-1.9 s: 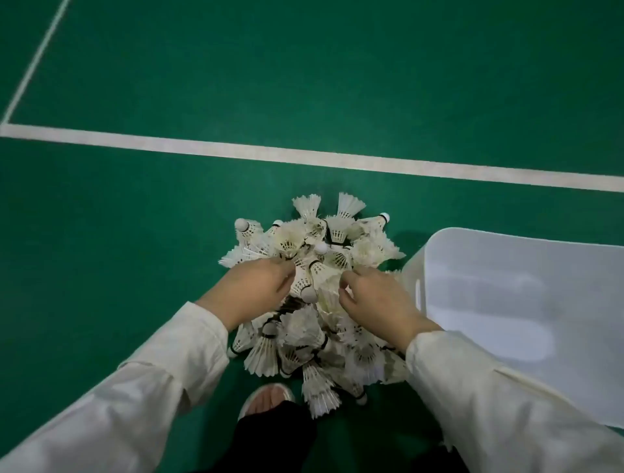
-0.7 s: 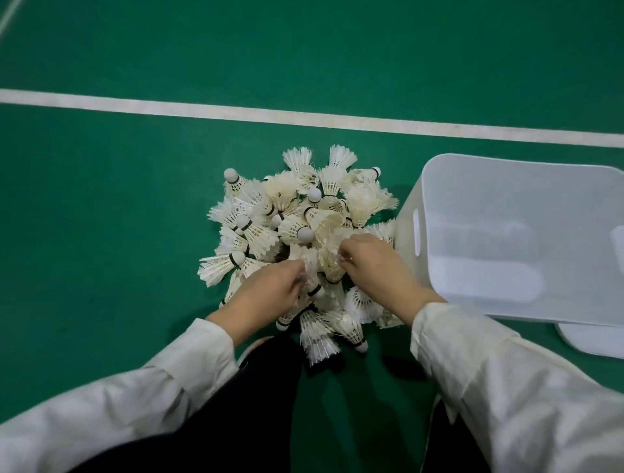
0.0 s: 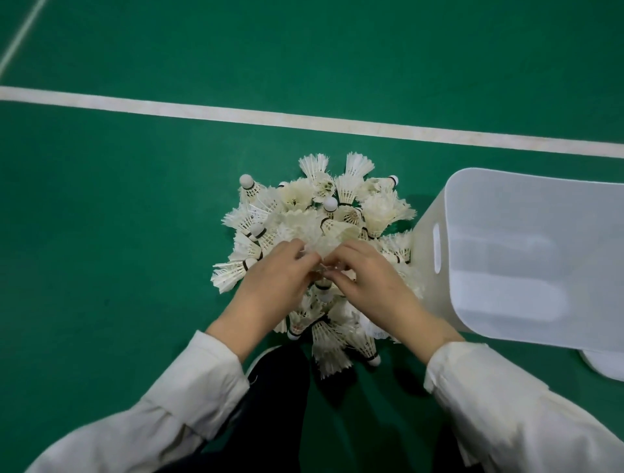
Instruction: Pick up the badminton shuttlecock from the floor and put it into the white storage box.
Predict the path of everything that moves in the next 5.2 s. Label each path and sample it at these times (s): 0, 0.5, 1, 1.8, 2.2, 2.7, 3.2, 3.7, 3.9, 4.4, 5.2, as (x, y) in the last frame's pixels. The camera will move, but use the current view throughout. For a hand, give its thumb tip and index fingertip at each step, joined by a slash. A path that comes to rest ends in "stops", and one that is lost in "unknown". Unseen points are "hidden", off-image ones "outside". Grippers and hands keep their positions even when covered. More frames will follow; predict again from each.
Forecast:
white feather shuttlecock: (343, 222) (328, 220) (347, 176) (497, 243) (436, 233) (455, 228) hidden hidden hidden hidden (447, 240)
white feather shuttlecock: (324, 248) (306, 244) (324, 226) (491, 243) (457, 238) (456, 225) (556, 216) (475, 237) (463, 238) (462, 236) (460, 232)
white feather shuttlecock: (300, 234) (285, 248) (296, 210) (429, 216) (405, 220) (403, 212) (487, 197) (472, 239) (465, 242) (477, 238) (478, 239)
left hand: (314, 272)/(312, 264) (305, 285)/(311, 289) (309, 225)/(310, 223) (475, 258)/(463, 256) (453, 255)/(433, 256) (444, 242)/(436, 239) (553, 229)/(559, 186) (513, 255)/(509, 257) (506, 259)/(500, 257) (512, 248)/(504, 244) (375, 247)/(368, 239)
right hand: (321, 270)/(321, 263) (327, 232)/(304, 224) (351, 178)/(356, 179) (513, 252)/(502, 248) (452, 238)/(443, 242) (476, 229)/(466, 212) (566, 235)/(566, 234) (486, 233)/(481, 235) (473, 233)/(468, 237) (545, 244)/(527, 215) (509, 238)/(504, 240)

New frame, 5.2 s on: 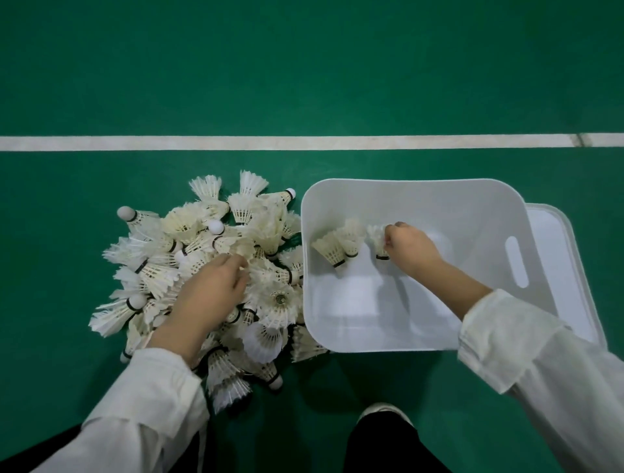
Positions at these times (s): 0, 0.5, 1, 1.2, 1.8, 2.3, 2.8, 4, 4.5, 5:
white feather shuttlecock: hidden hidden hidden hidden (288, 274) (281, 266) (271, 261) (402, 242) (396, 245) (409, 246)
white feather shuttlecock: hidden hidden (212, 306) (212, 306) (212, 306) (212, 306) (222, 313) (389, 272) (384, 277) (391, 275)
white feather shuttlecock: hidden hidden (229, 253) (229, 253) (229, 250) (181, 263) (203, 282) (383, 228) (377, 235) (381, 235)
left hand: (248, 270)/(246, 261) (248, 257)/(248, 253) (172, 281)/(185, 273) (191, 280)/(219, 264) (199, 271)/(215, 262) (181, 273)/(180, 273) (202, 339)/(199, 317) (369, 268)/(365, 262) (367, 273)/(362, 267) (379, 269)/(373, 262)
right hand: (394, 240)/(392, 242) (375, 235)/(364, 225) (245, 298)/(247, 311) (264, 322)/(257, 337) (280, 306)/(273, 306) (268, 283)/(260, 270) (261, 275)/(254, 283) (423, 244)/(416, 247) (413, 247)/(405, 236) (393, 280)/(390, 252)

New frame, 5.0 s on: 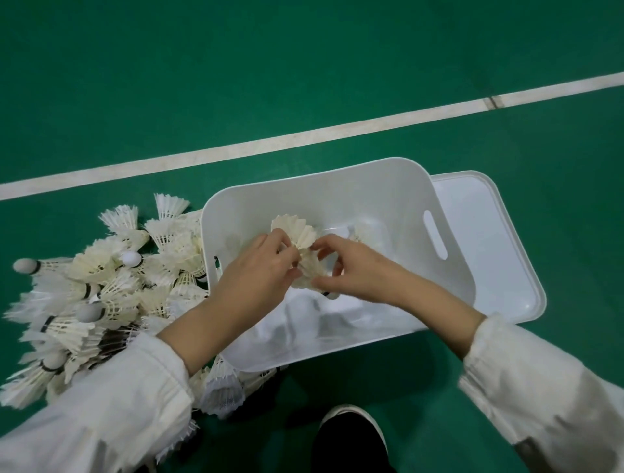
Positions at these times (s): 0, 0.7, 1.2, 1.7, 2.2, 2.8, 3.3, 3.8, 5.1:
white feather shuttlecock: (314, 273) (341, 231) (335, 234) (348, 235) (361, 237) stops
white feather shuttlecock: (293, 234) (291, 243) (303, 249) (308, 266) (377, 249) (383, 243) (388, 238) stops
white feather shuttlecock: hidden hidden hidden hidden hidden hidden hidden (134, 303) (121, 306)
white feather shuttlecock: hidden hidden hidden hidden hidden hidden hidden (98, 287) (50, 300)
white feather shuttlecock: hidden hidden hidden hidden hidden hidden (83, 316) (104, 309) (25, 283)
left hand: (297, 270)/(292, 264) (290, 250)/(292, 250) (300, 250)/(299, 247) (305, 265)/(305, 261) (187, 258)/(193, 252) (129, 315)/(132, 313) (73, 336)/(81, 317) (113, 324)/(99, 296) (46, 312)/(49, 292)
right hand: (310, 278)/(307, 250) (338, 233)/(357, 215) (337, 238)/(350, 220) (315, 272)/(321, 267) (388, 249)/(386, 251) (305, 235)/(307, 226) (166, 326)/(157, 312) (163, 299)/(160, 296) (143, 308)/(151, 304)

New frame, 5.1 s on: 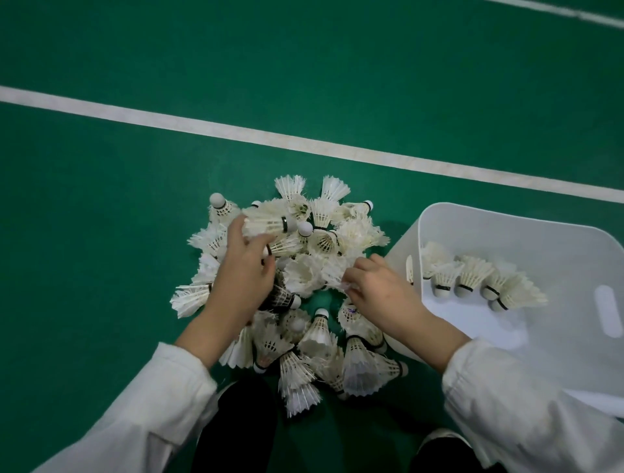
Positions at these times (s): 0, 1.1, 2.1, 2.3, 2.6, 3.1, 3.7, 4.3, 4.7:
white feather shuttlecock: (337, 273) (534, 247) (423, 291) stops
white feather shuttlecock: (282, 246) (440, 215) (493, 245) (505, 256) (491, 276) (438, 291) (446, 290) stops
white feather shuttlecock: (266, 224) (462, 162) (493, 220) (509, 227) (493, 236) (470, 259) (507, 280) (485, 288) hidden
left hand: (276, 255)/(276, 238) (436, 236)/(410, 235) (495, 265)/(474, 251) (502, 271)/(486, 258) (491, 250)/(479, 241) (461, 248)/(468, 253) (506, 271)/(517, 275) (298, 270)/(296, 275) (294, 266)/(293, 267)
right hand: (345, 280)/(342, 278) (534, 256)/(526, 255) (486, 279)/(496, 265) (491, 270)/(519, 236) (485, 290)/(503, 259) (443, 311)/(436, 276) (501, 278)/(508, 268) (496, 293)/(484, 277) (393, 260)/(387, 253)

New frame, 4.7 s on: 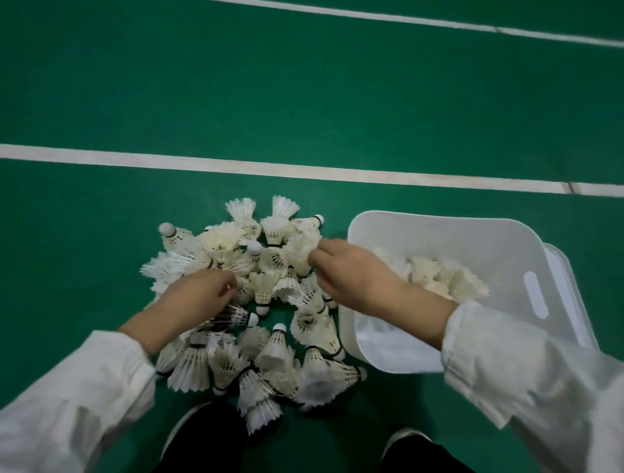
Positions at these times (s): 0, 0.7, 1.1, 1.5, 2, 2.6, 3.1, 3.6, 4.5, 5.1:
white feather shuttlecock: hidden (291, 250) (282, 247) (286, 241) (308, 237) (454, 258) (421, 279) (419, 289) stops
white feather shuttlecock: hidden hidden hidden (217, 236) (215, 238) (398, 242) (419, 291) (405, 307) (399, 288) (403, 305)
white feather shuttlecock: hidden (183, 254) (174, 214) (199, 223) (201, 218) (400, 193) hidden hidden hidden hidden
left hand: (236, 285)/(237, 286) (193, 266)/(194, 265) (169, 238)/(189, 214) (208, 255)/(214, 236) (215, 238)/(208, 238) (394, 233)/(384, 227) (414, 288)/(406, 282) (404, 307)/(398, 301) (398, 286)/(408, 280) (404, 297)/(413, 297)
right hand: (319, 269)/(315, 263) (290, 257)/(291, 259) (268, 252)/(282, 258) (275, 240)/(288, 250) (303, 232)/(313, 235) (470, 267)/(464, 260) (433, 291)/(425, 287) (423, 293)/(422, 268) (449, 289)/(456, 276) (403, 303)/(399, 286)

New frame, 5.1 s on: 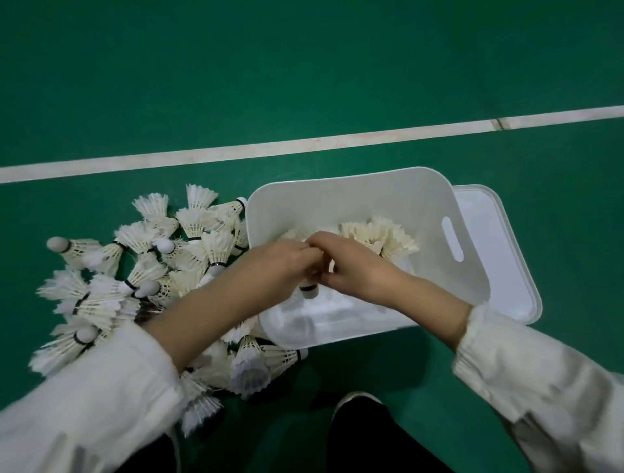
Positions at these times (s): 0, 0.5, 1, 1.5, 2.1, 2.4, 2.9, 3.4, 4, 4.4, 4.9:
white feather shuttlecock: (309, 278) (290, 294) (304, 298) hidden hidden hidden hidden hidden hidden (293, 325) hidden
white feather shuttlecock: hidden hidden hidden hidden hidden (197, 284) (162, 247) (191, 241) (187, 246) (295, 223) (303, 303)
frayed white shuttlecock: (105, 257) (105, 257) (105, 257) (105, 257) (105, 257) (96, 255) (90, 243) (118, 217) (96, 207) (200, 139) (287, 193)
white feather shuttlecock: (137, 237) (137, 237) (137, 237) (137, 237) (137, 237) (137, 237) (137, 237) (147, 249) (132, 241) (227, 210) (309, 238)
left hand: (307, 269)/(318, 267) (141, 290)/(145, 293) (139, 292)/(146, 292) (138, 277)/(152, 252) (135, 272)/(125, 278) (110, 266)/(99, 260) (73, 259)/(88, 250) (127, 240)/(127, 231) (107, 234)/(102, 232) (201, 197)/(189, 191) (307, 229)/(299, 226)
right hand: (310, 275)/(302, 258) (301, 307)/(302, 304) (302, 301)/(295, 295) (190, 254)/(189, 256) (219, 293)/(220, 286) (190, 300)/(205, 288) (158, 232)/(165, 236) (189, 245)/(191, 245) (190, 236)/(192, 244) (297, 223)/(300, 224) (304, 296)/(301, 296)

